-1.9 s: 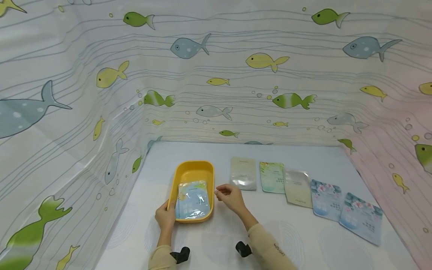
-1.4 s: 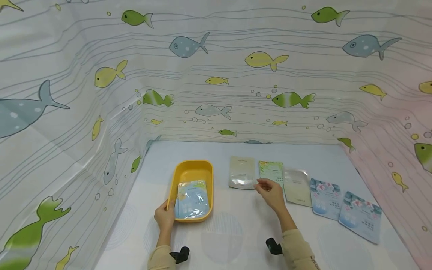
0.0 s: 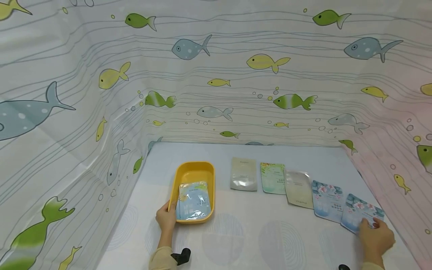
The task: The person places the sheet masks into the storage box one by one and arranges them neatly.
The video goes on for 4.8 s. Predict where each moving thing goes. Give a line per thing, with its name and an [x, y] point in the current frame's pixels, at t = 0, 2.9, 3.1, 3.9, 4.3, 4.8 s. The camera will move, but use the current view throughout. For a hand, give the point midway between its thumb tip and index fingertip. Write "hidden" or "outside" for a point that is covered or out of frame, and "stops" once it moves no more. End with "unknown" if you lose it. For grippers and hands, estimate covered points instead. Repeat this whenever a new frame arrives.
blue floral sheet mask packet: [362, 217] hidden [356, 205] [309, 189] [289, 184] [260, 182]

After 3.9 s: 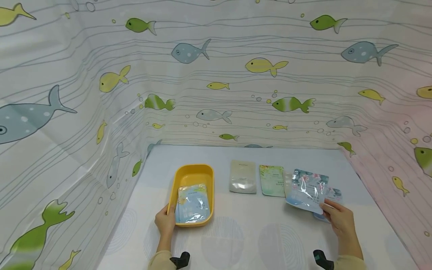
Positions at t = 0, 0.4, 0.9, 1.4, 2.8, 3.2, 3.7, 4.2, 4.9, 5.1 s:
blue floral sheet mask packet: [308, 191] [288, 186] [259, 184] [242, 184] [198, 194] [196, 196] [191, 201] stops
right hand: [319, 203] [299, 198] [271, 193] [253, 191] [206, 196] [203, 197] [199, 204] [198, 203] stops

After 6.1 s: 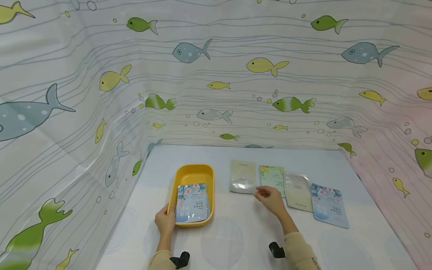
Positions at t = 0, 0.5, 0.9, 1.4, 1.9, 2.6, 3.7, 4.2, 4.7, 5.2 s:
blue floral sheet mask packet: [329, 205] [329, 205] [329, 205] [329, 205] [329, 205] [328, 205] [333, 206] [330, 203] [323, 196] [316, 192]
right hand: [252, 193] [293, 194] [324, 201] [343, 212] [346, 221] [344, 223] [343, 226] [343, 222] [334, 214] [330, 209]

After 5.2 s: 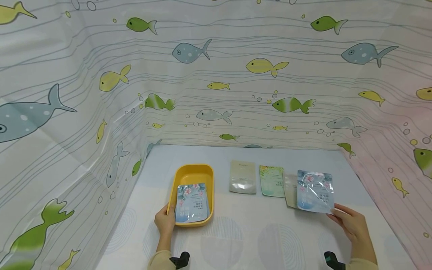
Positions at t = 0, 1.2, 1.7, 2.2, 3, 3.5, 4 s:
blue floral sheet mask packet: [315, 192] [293, 187] [283, 184] [274, 183] [260, 183] [249, 182] [240, 184]
right hand: [329, 209] [306, 200] [297, 197] [287, 196] [276, 193] [265, 192] [256, 192]

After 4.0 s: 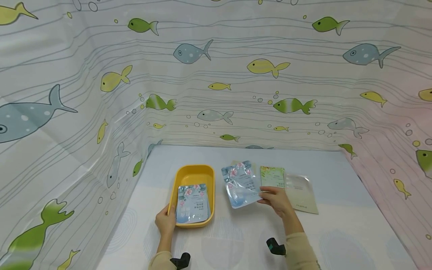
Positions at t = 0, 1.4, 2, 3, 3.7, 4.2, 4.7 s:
blue floral sheet mask packet: [241, 184] [213, 189] [204, 192] [194, 200] stops
right hand: [257, 192] [225, 196] [214, 198] [206, 205] [203, 206] [204, 205] [215, 201]

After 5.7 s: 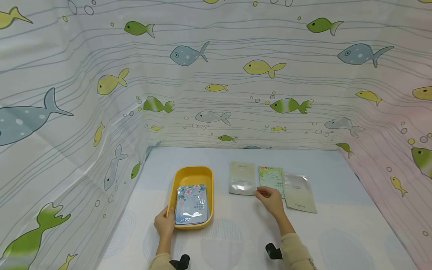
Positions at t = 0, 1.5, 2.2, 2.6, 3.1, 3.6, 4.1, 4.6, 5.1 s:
beige sheet mask packet: [300, 193] [300, 193] [300, 193] [299, 193] [298, 194] [299, 196] [296, 191] [285, 187] [271, 184]
right hand: [252, 192] [306, 199] [314, 208] [312, 209] [310, 210] [307, 211] [308, 208] [299, 204] [283, 199]

